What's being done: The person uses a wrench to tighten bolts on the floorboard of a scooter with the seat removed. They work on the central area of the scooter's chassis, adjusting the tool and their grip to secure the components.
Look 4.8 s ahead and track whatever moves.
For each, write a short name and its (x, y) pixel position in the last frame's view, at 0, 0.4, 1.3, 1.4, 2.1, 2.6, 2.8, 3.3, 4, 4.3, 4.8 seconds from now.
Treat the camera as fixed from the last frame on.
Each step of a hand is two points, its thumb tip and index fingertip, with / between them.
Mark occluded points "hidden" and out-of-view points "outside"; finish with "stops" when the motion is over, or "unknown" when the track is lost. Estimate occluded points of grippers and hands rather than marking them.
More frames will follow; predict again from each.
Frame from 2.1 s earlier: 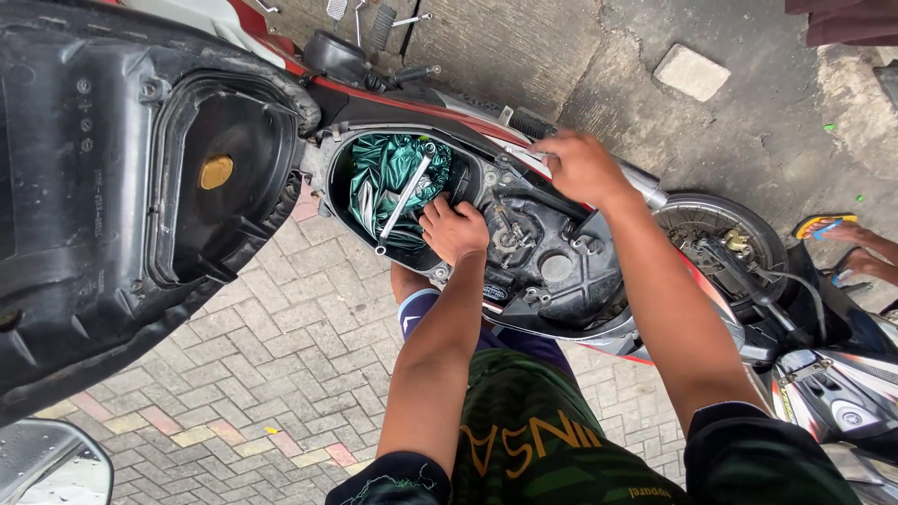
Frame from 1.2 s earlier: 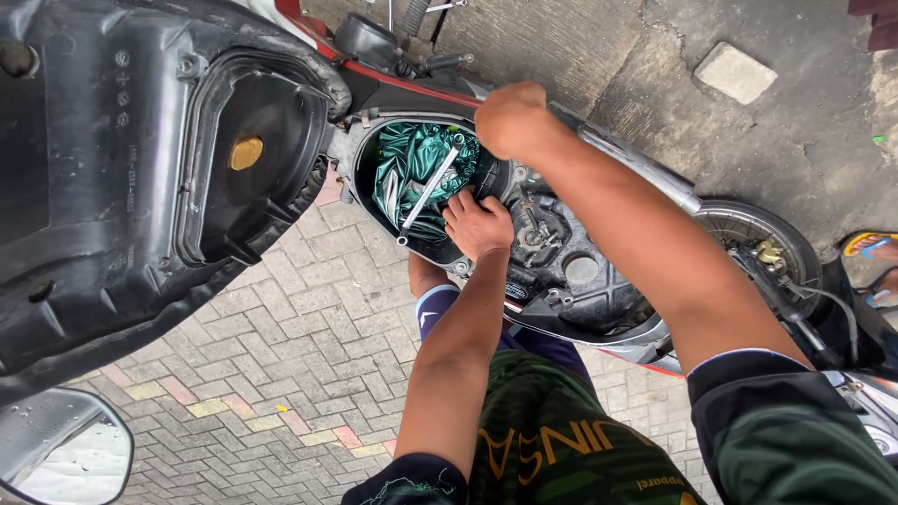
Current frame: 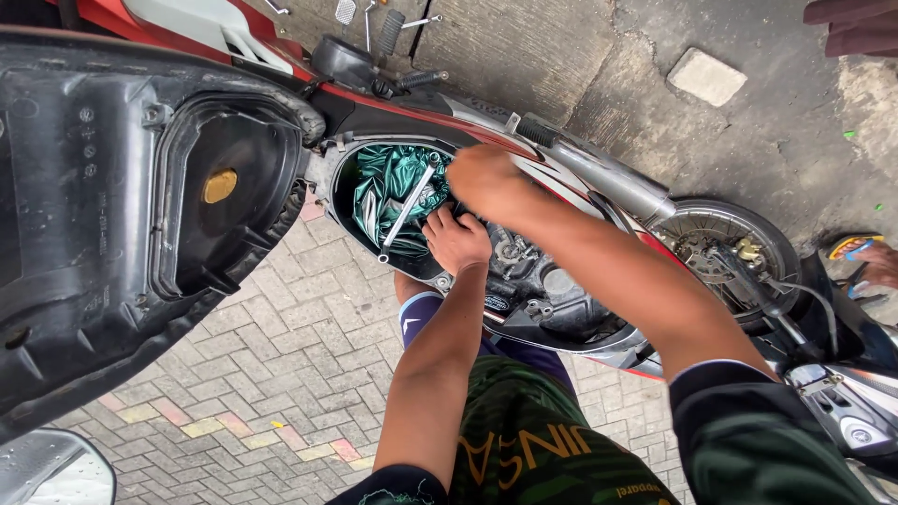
small silver combination wrench: (518, 139) (504, 123) (490, 162) (488, 167) (543, 163) (542, 152) (542, 147) (541, 135) (544, 145) (546, 149) (548, 155)
right hand: (473, 189)/(477, 186) (530, 126)/(519, 127) (489, 185)/(485, 185) (449, 180)/(452, 183) (579, 166)/(560, 161) (506, 192)/(503, 194) (450, 156)/(453, 158) (573, 141)/(554, 139) (507, 172)/(500, 172) (478, 125)/(463, 110) (581, 159)/(561, 159)

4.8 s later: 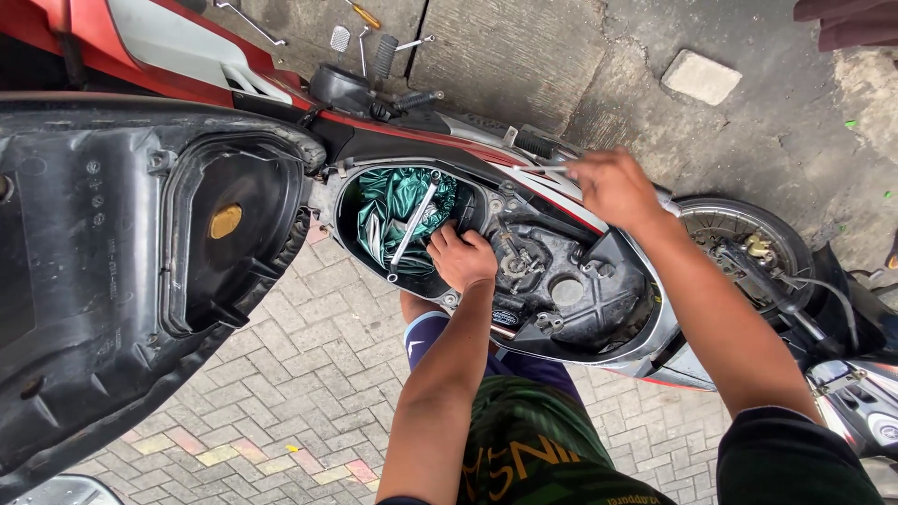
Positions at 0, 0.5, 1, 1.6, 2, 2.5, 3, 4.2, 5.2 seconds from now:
small silver combination wrench: (544, 168) hidden hidden (544, 181) (532, 174) (517, 165) (537, 181) (532, 146) hidden
right hand: (577, 171)/(558, 171) (545, 208)/(542, 205) (461, 141)/(465, 142) (569, 188)/(554, 188) (497, 192)/(495, 191) (511, 153)/(512, 149) (558, 181)/(550, 185) (549, 157)/(543, 153) (512, 193)/(523, 191)

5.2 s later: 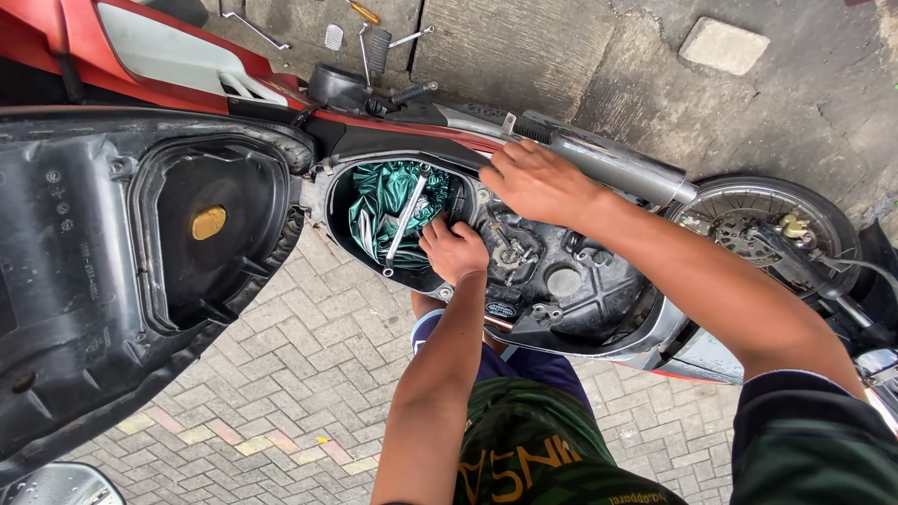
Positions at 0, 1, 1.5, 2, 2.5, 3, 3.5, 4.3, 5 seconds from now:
small silver combination wrench: hidden hidden hidden hidden (460, 498) hidden hidden (442, 461) hidden
left hand: (454, 230)/(445, 219) (453, 231)/(444, 218) (452, 228)/(444, 220) (410, 324)/(418, 327) (371, 473)/(372, 504) (401, 483)/outside outside (411, 491)/outside (420, 257)/(414, 249)
right hand: (495, 184)/(506, 182) (541, 130)/(525, 177) (540, 342)/(542, 326) (541, 411)/(560, 432) outside (487, 486)/(494, 494) (695, 491)/(689, 481) (449, 470)/(475, 470) (580, 390)/(564, 408)

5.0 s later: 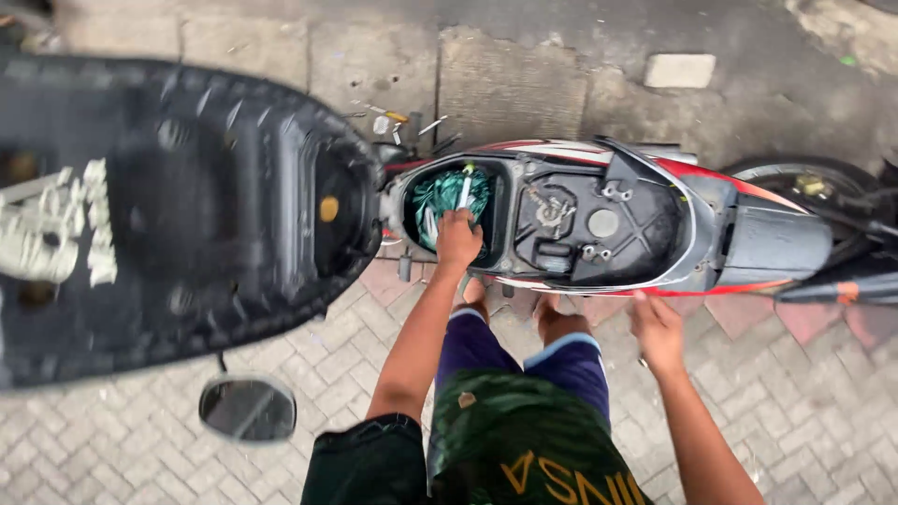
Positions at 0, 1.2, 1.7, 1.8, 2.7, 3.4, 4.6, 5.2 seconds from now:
small silver combination wrench: hidden (581, 308) hidden hidden hidden (748, 287) hidden (869, 253)
long offset ring wrench: (462, 205) (506, 370) (615, 356) (644, 334) (504, 282) (481, 268) (578, 289) (626, 280)
grey curved scooter grab rail: (703, 229) (703, 229) (703, 229) (703, 229) (703, 229) (702, 234) (751, 228) (798, 244)
left hand: (475, 226)/(469, 221) (532, 368)/(533, 390) (655, 367)/(652, 387) (687, 346)/(678, 368) (535, 283)/(530, 305) (512, 258)/(513, 275) (614, 275)/(608, 283) (667, 277)/(656, 278)
right hand: (640, 293)/(632, 313) (581, 324)/(595, 332) (728, 348)/(729, 365) (746, 353)/(744, 370) (587, 288)/(595, 302) (679, 240)/(720, 232) (733, 229)/(761, 205) (781, 232)/(817, 211)

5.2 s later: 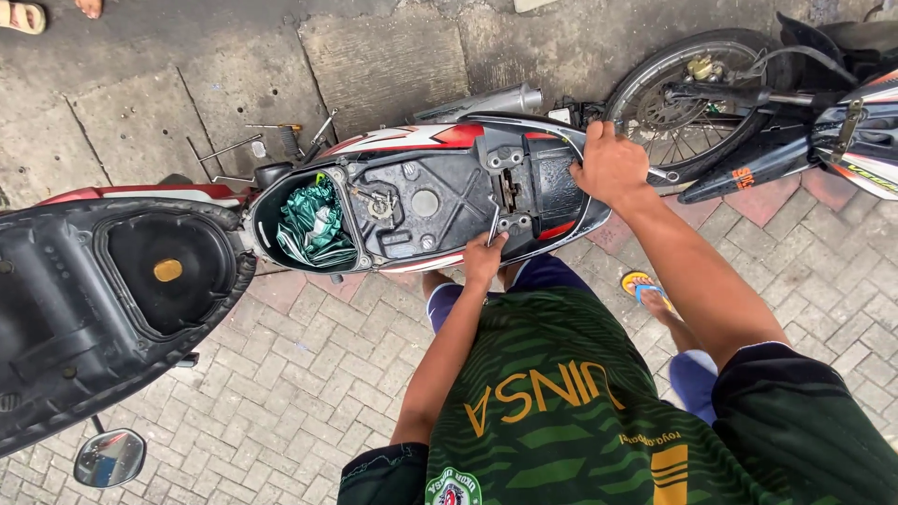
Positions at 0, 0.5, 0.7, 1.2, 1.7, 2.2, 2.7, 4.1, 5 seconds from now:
small silver combination wrench: (651, 171) (648, 171) (649, 175) (570, 189) (504, 200) (449, 209) (452, 201) stops
long offset ring wrench: (490, 241) (488, 241) (485, 243) (461, 249) (431, 271) (399, 302) (437, 256) (446, 282) (412, 278)
small metal bolt: hidden hidden hidden hidden hidden hidden hidden (389, 248) (393, 274)
left hand: (506, 235)/(502, 237) (502, 235)/(496, 241) (503, 236)/(489, 250) (476, 236)/(471, 249) (434, 253)/(441, 264) (406, 290)/(412, 294) (427, 243)/(435, 233) (383, 247)/(394, 240) (392, 259)/(398, 255)
right hand: (576, 170)/(599, 142) (570, 169)/(595, 143) (569, 169)/(595, 142) (567, 165)/(597, 141) (507, 194)/(497, 182) (441, 195)/(441, 177) (434, 269)/(440, 236) (455, 298)/(447, 291) (446, 272)/(429, 258)

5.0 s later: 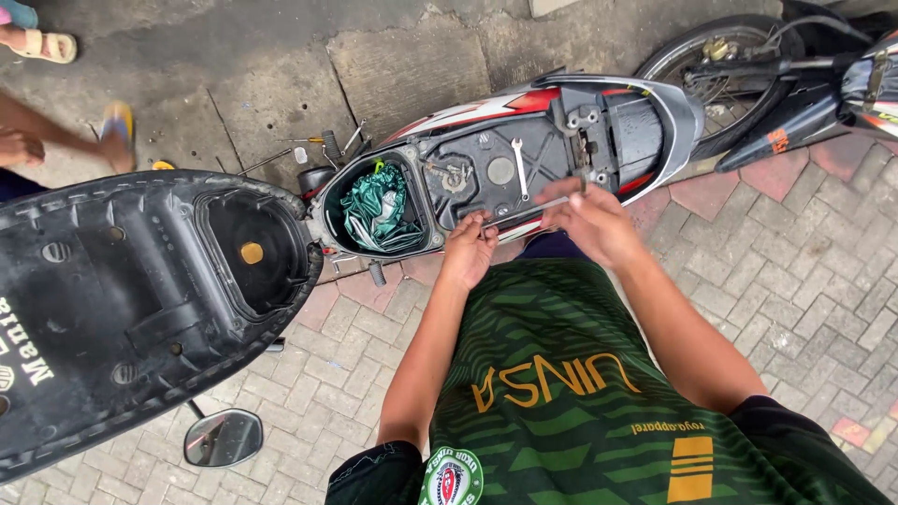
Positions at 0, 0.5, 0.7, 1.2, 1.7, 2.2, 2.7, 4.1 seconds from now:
long offset ring wrench: (533, 210) (712, 149) (712, 163) (718, 185) (696, 176) (700, 134) (690, 139) (689, 141)
small metal bolt: (483, 233) (527, 211) (543, 204) (580, 186) stops
left hand: (481, 217)/(487, 213) (566, 201)/(572, 187) (560, 200)/(566, 190) (582, 190)/(575, 190) (574, 196)/(570, 193) (578, 194)/(572, 190) (580, 194)/(574, 192) (578, 186)/(570, 186)
right hand: (574, 196)/(551, 188) (723, 122)/(705, 110) (709, 161)/(696, 160) (718, 187)/(705, 184) (699, 172)/(684, 173) (672, 148)/(697, 144) (666, 151)/(691, 154) (665, 149)/(690, 152)

